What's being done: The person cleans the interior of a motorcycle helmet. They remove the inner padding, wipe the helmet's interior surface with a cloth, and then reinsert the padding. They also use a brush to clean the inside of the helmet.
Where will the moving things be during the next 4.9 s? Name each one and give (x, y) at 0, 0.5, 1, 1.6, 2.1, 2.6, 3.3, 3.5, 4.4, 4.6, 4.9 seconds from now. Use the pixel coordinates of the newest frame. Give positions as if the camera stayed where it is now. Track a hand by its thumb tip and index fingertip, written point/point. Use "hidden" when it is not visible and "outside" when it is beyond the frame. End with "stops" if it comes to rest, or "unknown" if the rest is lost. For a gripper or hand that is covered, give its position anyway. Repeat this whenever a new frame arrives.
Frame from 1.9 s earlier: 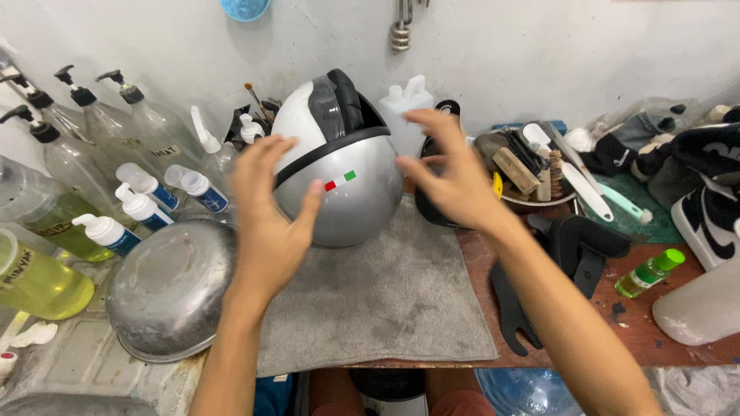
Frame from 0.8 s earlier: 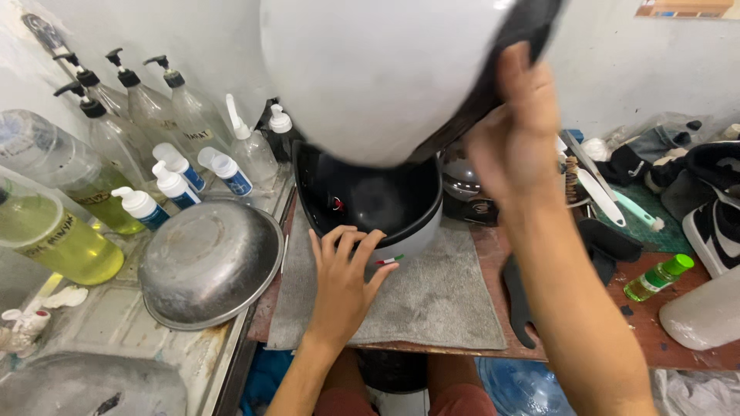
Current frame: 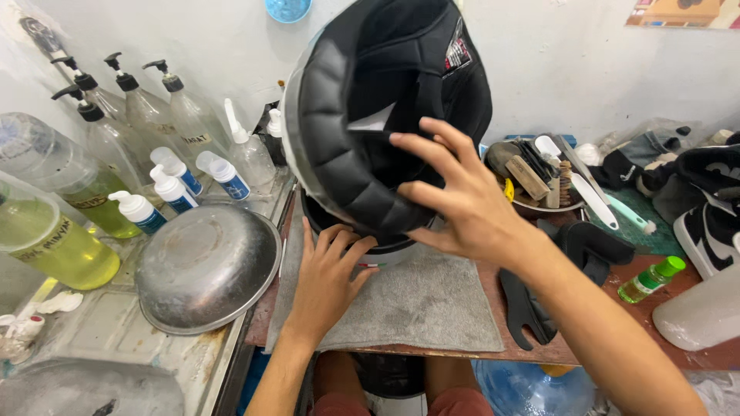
silver helmet shell with chin straps: (364, 231) (361, 196) (366, 227) (354, 230) hidden hidden (359, 236) (351, 235) (359, 218) stops
white foam helmet liner with black padding: (387, 116) (514, 66) (418, 118) (394, 150) (398, 151) (410, 181) (384, 165) (380, 148) (413, 201) (422, 204) (447, 204)
left hand: (377, 270)/(374, 241) (383, 273)/(365, 246) (380, 275)/(369, 265) (361, 269)/(352, 251) (354, 286)/(351, 252) (362, 293)/(357, 263) (358, 284)/(351, 270) (349, 277)/(350, 273) (316, 161)/(352, 130) (336, 148)/(357, 131) (358, 139)/(344, 153)
right hand: (398, 219)/(407, 194) (527, 92)/(573, 49) (497, 167)/(483, 136) (463, 240)/(453, 206) (463, 242)/(428, 237) (394, 289)/(411, 207) (365, 333)/(351, 230) (410, 269)/(412, 242) (504, 191)/(467, 190) (513, 201)/(480, 198) (554, 215)/(513, 200)

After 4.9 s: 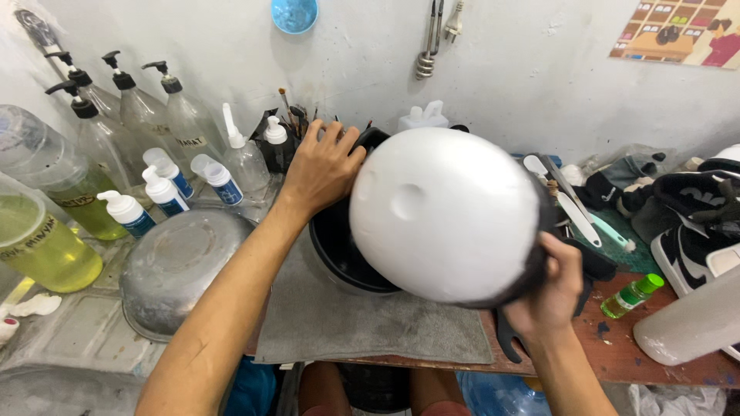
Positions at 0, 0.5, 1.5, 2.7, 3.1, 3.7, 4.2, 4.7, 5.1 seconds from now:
silver helmet shell with chin straps: (356, 225) (383, 233) (370, 252) (363, 269) outside outside (400, 282) (382, 253) (389, 247)
white foam helmet liner with black padding: (451, 216) (511, 231) (436, 232) (403, 246) (449, 390) (487, 412) (425, 271) (401, 233) (385, 246)
left hand: (363, 149)/(348, 162) (383, 158)/(386, 166) (381, 141)/(397, 140) (343, 168)/(359, 165) (354, 264)/(374, 286) (380, 308)/(401, 300) (352, 184)/(377, 195) (371, 141)/(371, 143) (362, 146)/(381, 156)
right hand: (551, 231)/(511, 215) (627, 264)/(597, 233) (478, 261)/(495, 227) (398, 225)/(409, 167) (448, 374)/(413, 256) outside/(481, 329) (412, 287)/(411, 223) (447, 171)/(401, 159) (417, 188)/(351, 170)

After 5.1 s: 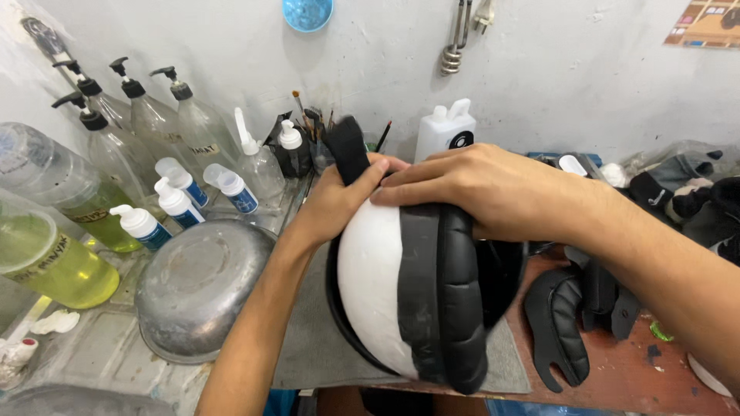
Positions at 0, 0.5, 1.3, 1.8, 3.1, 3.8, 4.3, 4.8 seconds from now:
silver helmet shell with chin straps: (416, 277) (354, 292) (426, 294) (401, 286) (391, 299) (405, 298) (397, 281) (400, 280)
white foam helmet liner with black padding: (413, 283) (438, 273) (411, 311) (384, 300) (395, 280) (406, 264) (393, 261) (396, 262)
left hand: (384, 162)/(405, 172) (373, 149)/(386, 157) (398, 159)/(426, 180) (417, 154)/(430, 185) (373, 206)/(388, 186) (423, 307)/(365, 186) (388, 236)/(371, 178) (390, 230)/(371, 176)
right hand: (449, 212)/(372, 195) (466, 211)/(421, 164) (421, 242)/(356, 230) (403, 255)/(342, 266) (447, 312)/(388, 205) (440, 291)/(405, 187) (405, 239)/(405, 185) (406, 235)/(399, 182)

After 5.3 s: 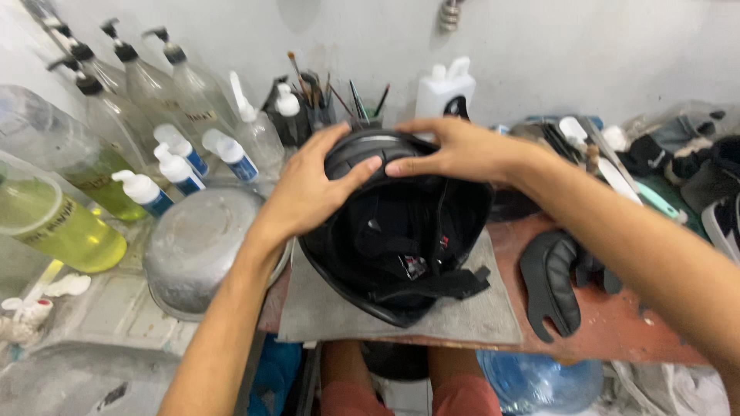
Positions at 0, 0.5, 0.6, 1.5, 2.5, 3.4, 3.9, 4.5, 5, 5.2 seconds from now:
silver helmet shell with chin straps: (395, 228) (410, 238) (418, 242) (413, 223) (423, 225) (410, 216) (398, 215) (393, 214) (374, 205) (365, 198)
white foam helmet liner with black padding: (391, 216) (405, 232) (413, 236) (410, 225) (418, 223) (403, 210) (394, 211) (385, 208) (369, 201) (360, 195)
left hand: (376, 166)/(352, 131) (380, 148)/(372, 138) (394, 146)/(391, 137) (408, 204)/(395, 144) (435, 186)/(417, 138) (410, 154)/(397, 129) (392, 164)/(381, 126) (357, 173)/(371, 133) (337, 170)/(350, 136) (320, 167)/(326, 131)
right hand: (383, 168)/(393, 133) (395, 158)/(404, 149) (404, 163)/(412, 138) (428, 210)/(426, 148) (437, 198)/(436, 142) (416, 165)/(415, 133) (495, 227)/(508, 230) (444, 238)/(449, 206) (433, 220)/(436, 201) (426, 207)/(429, 190)

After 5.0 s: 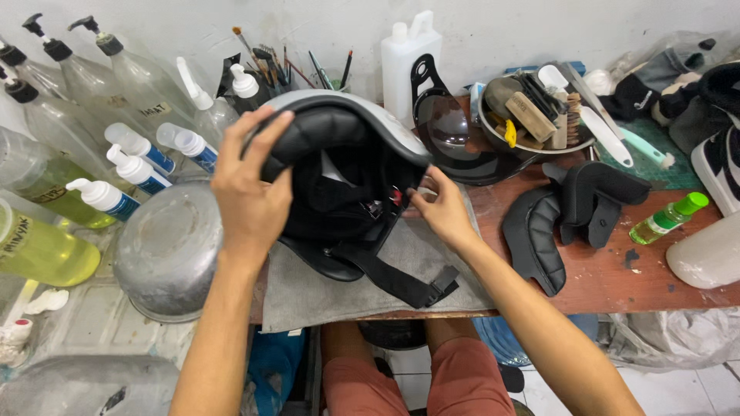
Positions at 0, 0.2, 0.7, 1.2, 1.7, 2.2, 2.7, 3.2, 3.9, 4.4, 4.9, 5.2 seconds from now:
silver helmet shell with chin straps: (339, 185) (328, 179) (319, 171) (306, 171) (292, 173) (282, 182) (357, 189) (367, 186) (368, 179) (360, 176) (372, 161) (358, 163)
white foam helmet liner with black padding: (333, 181) (322, 176) (311, 165) (298, 167) (287, 172) (276, 179) (352, 190) (363, 184) (365, 183) (358, 182) (368, 167) (353, 160)
left hand: (286, 154)/(290, 114) (269, 152)/(264, 111) (283, 144)/(282, 110) (285, 135)/(266, 104) (261, 111)/(228, 101) (263, 109)/(240, 97) (302, 128)/(299, 115) (309, 128)/(304, 120) (308, 135)/(304, 126) (283, 169)/(277, 156) (309, 199)/(278, 158) (305, 191)/(282, 163)
right hand: (409, 192)/(410, 172) (398, 179)/(399, 161) (368, 145)/(380, 128) (365, 158)/(372, 148) (359, 157)/(359, 148) (353, 157)/(353, 144) (424, 131)/(422, 117) (431, 131)/(421, 120) (427, 125)/(423, 120) (394, 114)/(396, 109) (392, 98)/(391, 95) outside/(447, 15)

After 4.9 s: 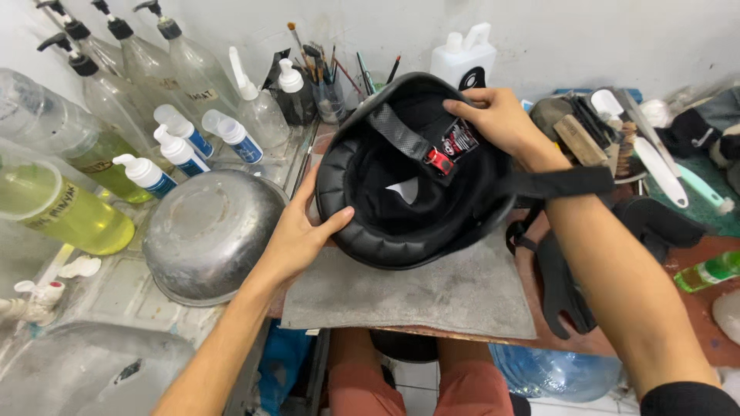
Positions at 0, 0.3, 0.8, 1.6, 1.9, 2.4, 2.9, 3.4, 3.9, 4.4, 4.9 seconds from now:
silver helmet shell with chin straps: (414, 171) (403, 173) (431, 152) (441, 159) (455, 167) (450, 173) (468, 174) (453, 175) (449, 175) (432, 178) (435, 184)
white foam helmet liner with black padding: (409, 177) (398, 169) (429, 152) (437, 165) (448, 171) (438, 175) (463, 183) (450, 181) (449, 181) (434, 185) (437, 190)
left hand: (349, 204)/(321, 159) (349, 196)/(325, 164) (406, 238)/(401, 168) (396, 135)/(366, 67) (383, 132)/(391, 92) (375, 140)/(388, 93) (411, 162)/(419, 117) (398, 169)/(391, 127) (406, 176)/(387, 125) (381, 107)/(384, 101) (390, 101)/(394, 95)
right hand: (441, 110)/(440, 107) (553, 17)/(519, 32) (422, 234)/(435, 172) (470, 245)/(473, 222) (407, 248)/(416, 227) (427, 256)/(419, 236) (399, 130)/(412, 144) (378, 137)/(392, 150) (375, 158)/(380, 162) (359, 165)/(377, 176) (368, 176)/(380, 184)

